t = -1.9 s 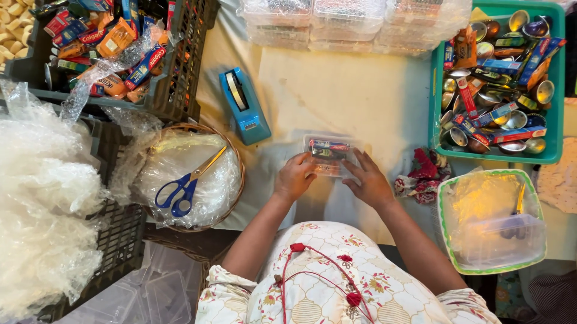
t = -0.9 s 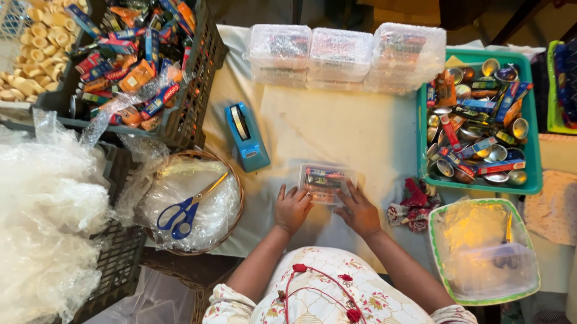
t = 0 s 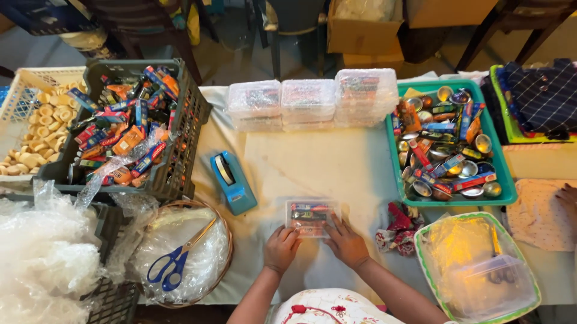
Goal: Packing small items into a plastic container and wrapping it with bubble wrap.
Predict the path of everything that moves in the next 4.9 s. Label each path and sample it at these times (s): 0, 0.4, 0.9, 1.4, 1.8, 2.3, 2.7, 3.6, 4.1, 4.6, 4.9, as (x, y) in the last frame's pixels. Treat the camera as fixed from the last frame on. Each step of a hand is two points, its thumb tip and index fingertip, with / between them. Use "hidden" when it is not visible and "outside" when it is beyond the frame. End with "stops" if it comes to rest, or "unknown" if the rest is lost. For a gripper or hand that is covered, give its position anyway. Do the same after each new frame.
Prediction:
clear plastic container filled with small items: (311, 219) (318, 221) (316, 218) (333, 206) stops
sheet of bubble wrap: hidden hidden hidden hidden outside (52, 204) outside (59, 131) (244, 34) (341, 171) (342, 215)
left hand: (301, 240)/(299, 233) (296, 245)/(310, 198) (298, 241)/(308, 197) (279, 237)/(267, 216) (127, 291)/(110, 293) (49, 210)/(35, 214) outside (133, 217)/(68, 213) (106, 236)/(69, 227) (203, 200)/(185, 173) (332, 203)/(332, 190)
right hand: (326, 241)/(325, 222) (326, 243)/(324, 225) (326, 239)/(324, 223) (350, 189)/(352, 174) (319, 181)/(318, 174) (218, 229)/(209, 225) (138, 205)/(120, 187) (72, 121)/(73, 120) (295, 37)/(279, 29) (369, 187)/(371, 167) (386, 203)/(368, 184)

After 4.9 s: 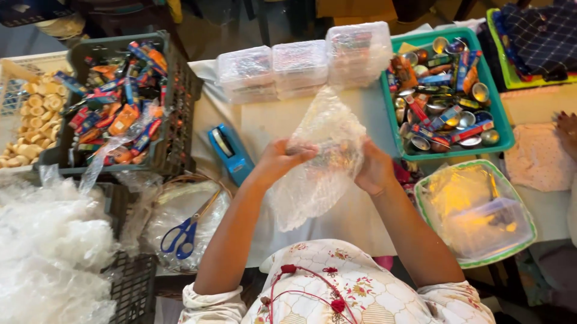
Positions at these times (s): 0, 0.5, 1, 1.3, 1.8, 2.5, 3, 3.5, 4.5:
clear plastic container filled with small items: (332, 157) (332, 157) (332, 157) (332, 157) (332, 157) (332, 157) (327, 128) (353, 111) (353, 111)
sheet of bubble wrap: (317, 160) (324, 149) (321, 164) (318, 153) (298, 151) (309, 188) (306, 193) (300, 189) (320, 179)
left hand: (308, 152)/(308, 141) (287, 171)/(280, 161) (301, 176)/(296, 171) (284, 171)/(278, 175) (302, 201)/(306, 187) (299, 238)/(304, 238) (321, 249)/(318, 242) (300, 208)/(295, 208) (277, 207)/(274, 210)
right hand: (359, 142)/(343, 128) (381, 152)/(384, 121) (355, 170)/(357, 164) (374, 145)/(379, 141) (379, 141)/(378, 137) (375, 160)/(383, 149) (338, 155)/(340, 118) (287, 180)/(278, 166) (299, 138)/(300, 128)

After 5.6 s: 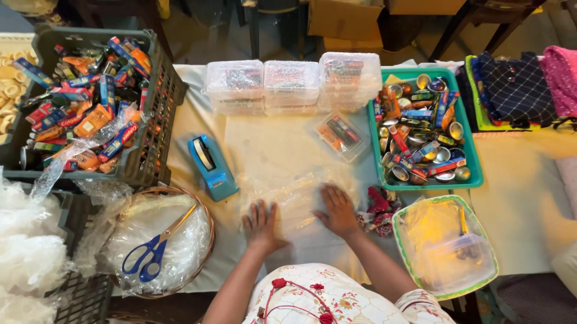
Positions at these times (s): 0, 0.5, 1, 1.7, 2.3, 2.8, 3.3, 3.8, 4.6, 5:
clear plastic container filled with small items: (340, 136) (340, 136) (337, 132) (299, 210) (300, 201) (300, 195) (300, 196) (306, 182) (299, 205) (299, 206)
left hand: (287, 246)/(272, 204) (290, 252)/(269, 203) (288, 254)/(270, 203) (275, 235)/(260, 212) unknown
right hand: (317, 212)/(321, 188) (342, 189)/(355, 171) (329, 155)/(354, 122) (317, 227)/(304, 188) (318, 220)/(304, 184) (318, 216)/(303, 179) (325, 218)/(305, 181) (329, 192)/(323, 172) (317, 192)/(320, 181) (310, 185)/(307, 166)

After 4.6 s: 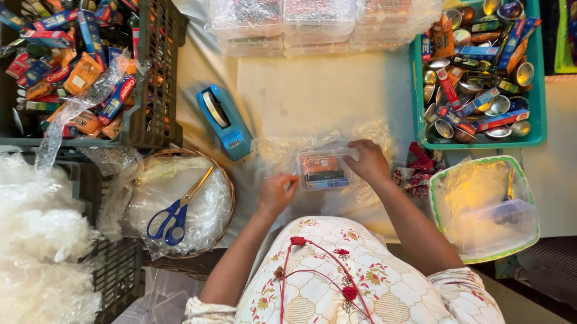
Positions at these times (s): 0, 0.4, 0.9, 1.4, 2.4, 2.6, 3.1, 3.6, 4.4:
sheet of bubble wrap: (323, 167) (327, 168) (326, 166) (323, 171) (321, 177) (320, 176) (320, 179) (323, 173) (321, 171)
left hand: (298, 185)/(299, 181) (311, 148)/(307, 133) (318, 170)/(312, 152) (313, 160)/(312, 152) (311, 204)/(312, 163) (311, 203)/(313, 164) (311, 202)/(315, 166) (312, 190)/(316, 157) (311, 186)/(314, 156)
right hand: (346, 157)/(349, 145) (338, 149)/(336, 128) (338, 148)/(335, 146) (343, 162)/(341, 153) (330, 200)/(330, 161) (332, 175)/(330, 145) (342, 183)/(338, 173) (344, 186)/(345, 161) (342, 198)/(339, 194)

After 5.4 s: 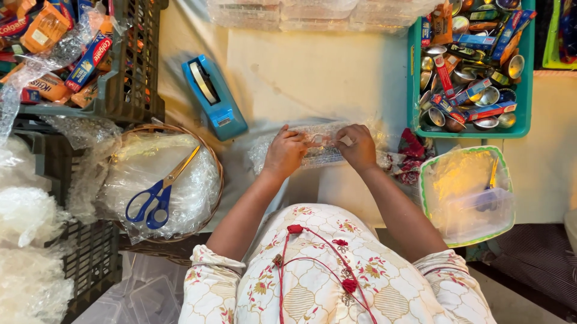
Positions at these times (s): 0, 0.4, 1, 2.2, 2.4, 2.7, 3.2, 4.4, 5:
strip of clear tape: hidden hidden hidden (238, 106) (240, 112) (246, 116) (253, 131) (325, 136) (324, 144)
left hand: (304, 150)/(308, 147) (303, 150)/(311, 124) (302, 147)/(303, 133) (315, 135)/(314, 121) (311, 137)/(310, 123) (304, 142)/(303, 129) (265, 175)/(264, 164) (313, 146)/(314, 147) (311, 146)/(314, 147)
right hand: (335, 143)/(340, 138) (329, 145)/(329, 134) (317, 150)/(313, 142) (242, 107)/(246, 109) (245, 113)/(249, 116) (251, 118)/(256, 121) (255, 127)/(259, 129) (328, 129)/(330, 133) (327, 142)/(333, 146)

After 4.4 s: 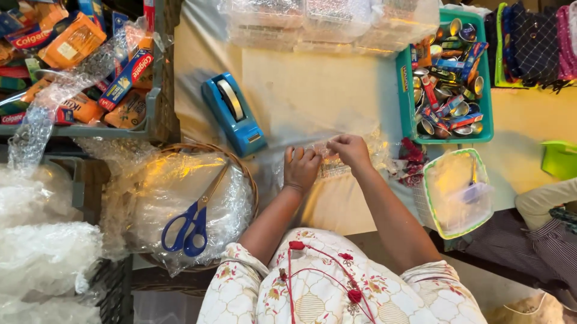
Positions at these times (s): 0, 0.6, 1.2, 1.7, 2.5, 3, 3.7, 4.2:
clear plastic container filled with small items: (328, 159) (329, 159) (331, 159) (332, 149) (345, 153) (342, 159) (357, 159) (355, 157)
sheet of bubble wrap: (330, 159) (331, 159) (333, 158) (335, 148) (345, 153) (344, 158) stops
left hand: (319, 159)/(319, 160) (317, 159)/(319, 159) (317, 158)/(318, 158) (317, 154)/(318, 156) (322, 152)/(321, 154) (319, 159)/(320, 159) (353, 167)/(353, 154) (347, 155)/(349, 153)
right hand: (329, 142)/(330, 146) (327, 154)/(331, 158) (325, 154)/(332, 161) (327, 161)/(339, 166) (379, 145)/(381, 122) (367, 165)/(368, 151) (364, 161)/(367, 158) (368, 155)/(370, 144)

